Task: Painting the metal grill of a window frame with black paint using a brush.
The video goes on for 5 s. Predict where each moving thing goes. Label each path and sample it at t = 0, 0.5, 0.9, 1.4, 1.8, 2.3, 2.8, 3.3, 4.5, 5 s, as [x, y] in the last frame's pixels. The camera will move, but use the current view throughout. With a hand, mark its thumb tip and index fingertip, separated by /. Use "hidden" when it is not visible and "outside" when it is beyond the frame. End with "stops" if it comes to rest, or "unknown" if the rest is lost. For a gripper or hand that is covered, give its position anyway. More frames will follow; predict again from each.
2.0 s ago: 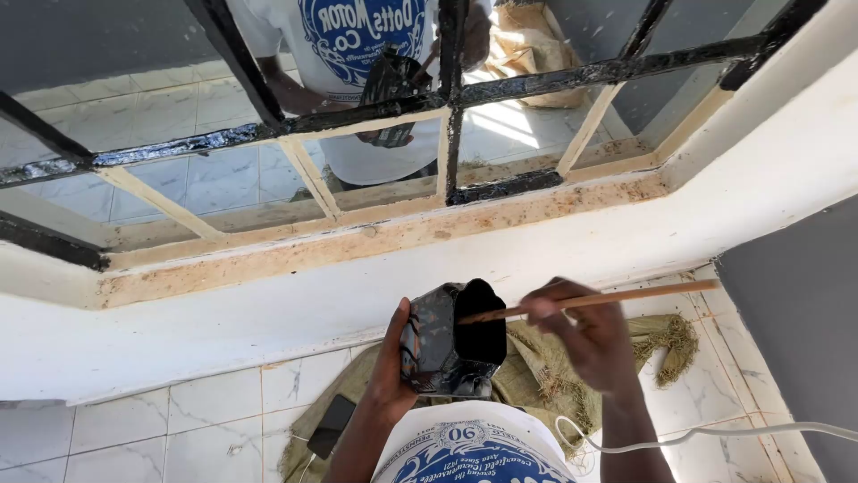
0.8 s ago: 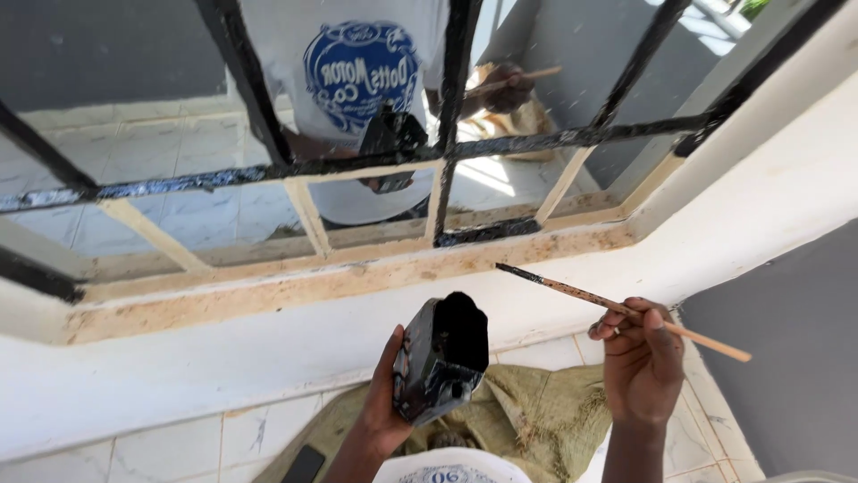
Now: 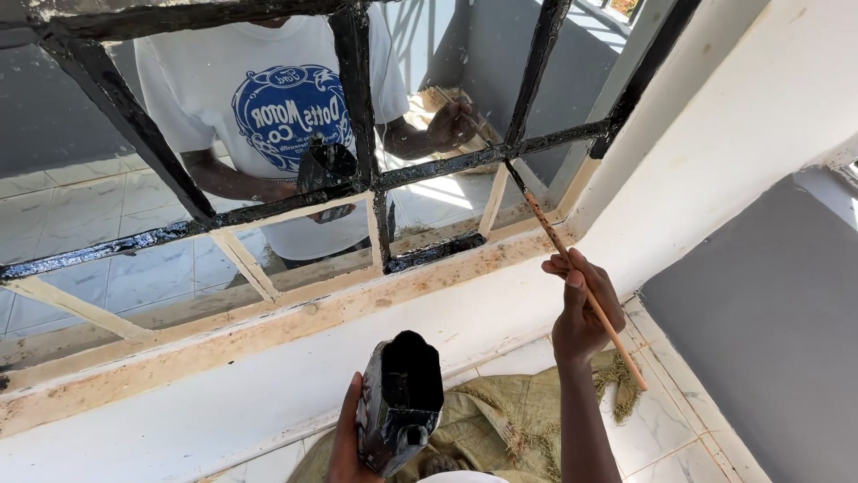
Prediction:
thin wooden paintbrush: [575, 274] [570, 276] [566, 279] [559, 286] [552, 290] [548, 296] [553, 299] [539, 294] [534, 299] [531, 304]
right hand: [571, 273]/[574, 253] [561, 275]/[564, 255] [552, 277]/[556, 259] [545, 281]/[549, 263] [536, 287]/[543, 268] [535, 294]/[539, 276] [540, 302]/[548, 281] [526, 299]/[534, 279] [522, 302]/[527, 283] [519, 305]/[524, 287]

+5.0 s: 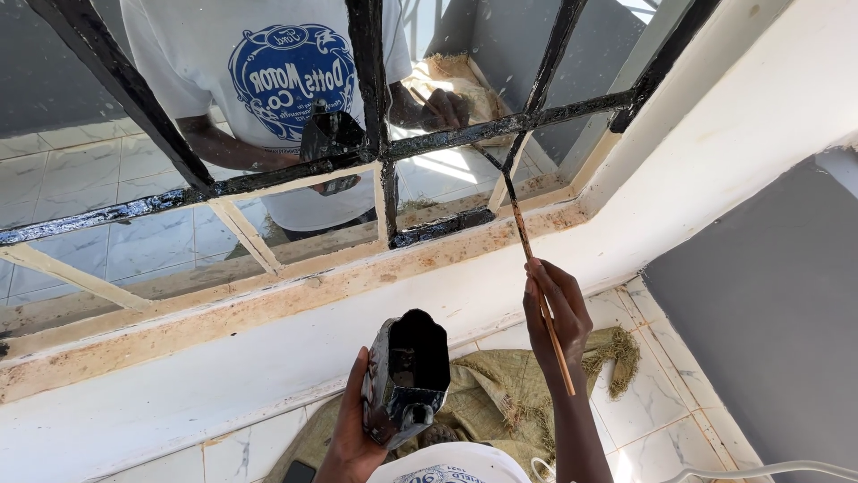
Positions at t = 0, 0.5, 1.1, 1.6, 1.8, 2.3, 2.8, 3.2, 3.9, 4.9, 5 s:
thin wooden paintbrush: [539, 282] [534, 287] [560, 265] [560, 262] [560, 264] [558, 265] [583, 257] [576, 241] stops
right hand: [527, 283]/[533, 264] [524, 287]/[529, 269] [545, 268]/[554, 249] [547, 266]/[556, 247] [546, 266]/[555, 248] [545, 267]/[553, 251] [592, 266]/[589, 243] [585, 242]/[575, 225] [585, 239]/[576, 222] [583, 244]/[580, 226] [586, 246]/[583, 228]

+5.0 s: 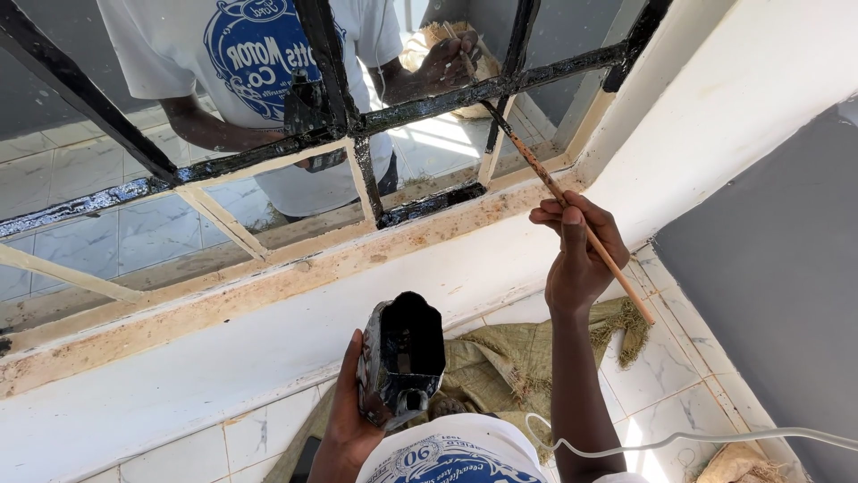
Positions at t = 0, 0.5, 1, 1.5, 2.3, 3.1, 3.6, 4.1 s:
thin wooden paintbrush: [567, 211] [574, 212] [578, 212] [578, 215] [554, 233] [552, 242] [548, 254] [541, 256]
right hand: [573, 214]/[570, 195] [578, 214]/[574, 195] [582, 214]/[578, 196] [584, 215]/[582, 200] [543, 229]/[549, 219] [542, 240]/[549, 232] [535, 248]/[544, 240] [531, 250]/[537, 242]

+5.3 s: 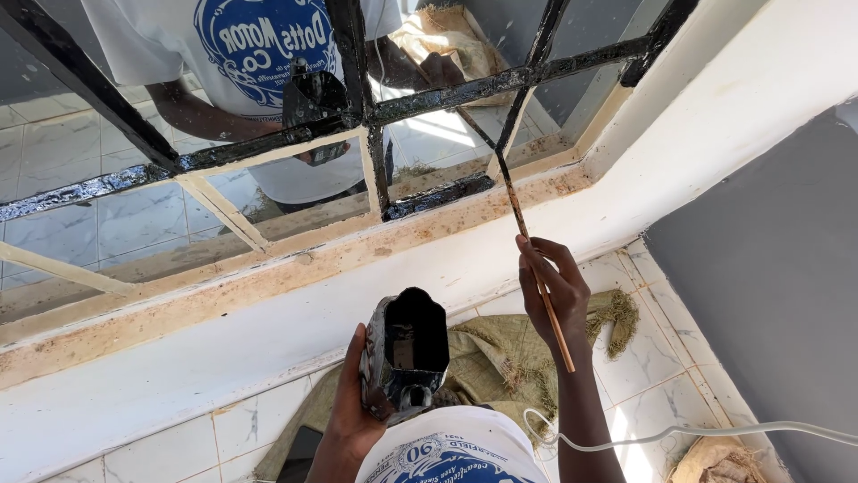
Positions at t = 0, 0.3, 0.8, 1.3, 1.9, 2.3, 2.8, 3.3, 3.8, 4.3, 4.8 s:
black cut-open plastic paint container: [405, 354] [406, 353] [402, 349] [411, 355] [414, 357] [409, 350] [407, 348] [420, 362] [420, 354] [416, 356] [409, 353]
thin wooden paintbrush: [535, 260] [546, 263] [607, 300] [591, 339] [573, 303] [614, 307] [604, 288] [524, 329] [587, 292] [568, 287] [612, 295]
right hand: [523, 259]/[521, 238] [529, 259]/[530, 246] [593, 292]/[585, 273] [538, 347]/[534, 338] [537, 310]/[530, 307] [592, 304]/[582, 303] [620, 279]/[603, 279] [468, 348]/[472, 336] [556, 289]/[545, 297] [556, 280]/[539, 293] [610, 288]/[597, 293]

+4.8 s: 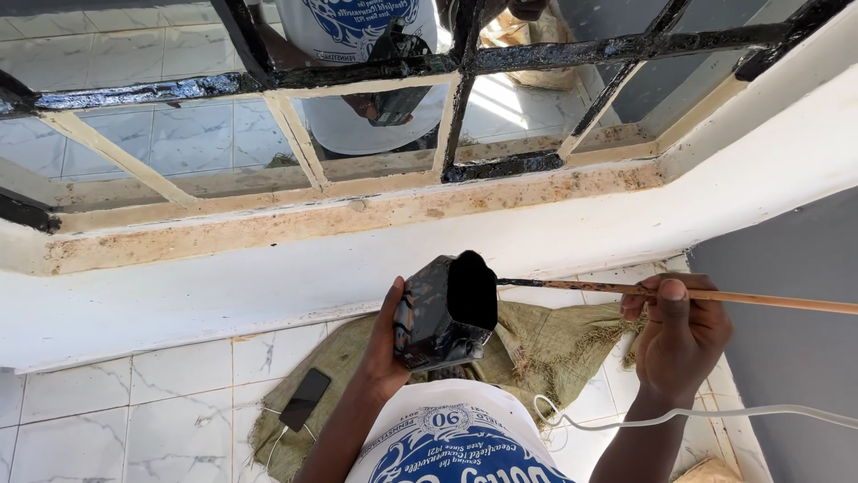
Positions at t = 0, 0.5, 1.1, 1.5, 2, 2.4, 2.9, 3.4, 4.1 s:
thin wooden paintbrush: [681, 294] [660, 269] [660, 235] [649, 240] [635, 251] [629, 251] [629, 255] [626, 252] [635, 260]
right hand: [681, 286]/[662, 289] [697, 270]/[668, 260] [661, 226]/[659, 214] [645, 229]/[645, 217] [621, 239]/[626, 228] [616, 238]/[622, 227] [611, 240]/[619, 230] [607, 238]/[615, 229] [617, 246]/[626, 236]

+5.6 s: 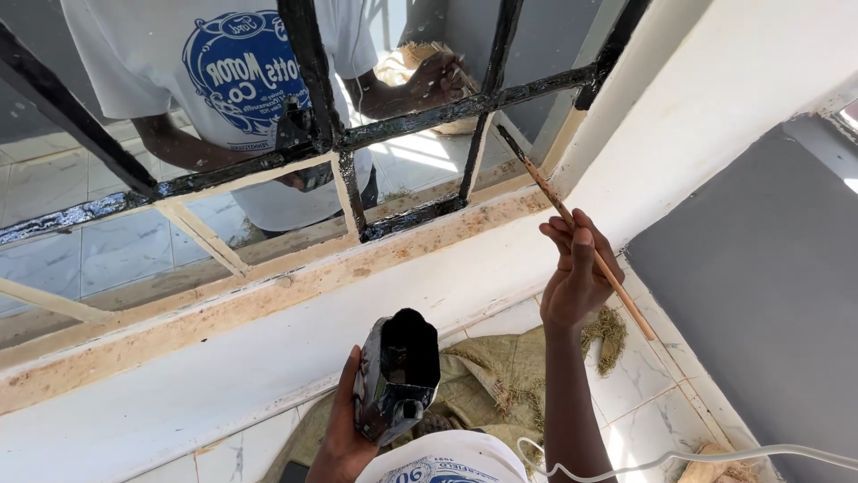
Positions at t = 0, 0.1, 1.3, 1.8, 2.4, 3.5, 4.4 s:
thin wooden paintbrush: [575, 231] [573, 228] [564, 223] [561, 229] [557, 244] [548, 242] [543, 259]
right hand: [584, 232]/[578, 214] [583, 228]/[577, 209] [568, 226]/[564, 205] [564, 231]/[561, 210] [554, 240]/[551, 222] [543, 248]/[544, 227] [533, 260]/[533, 242]

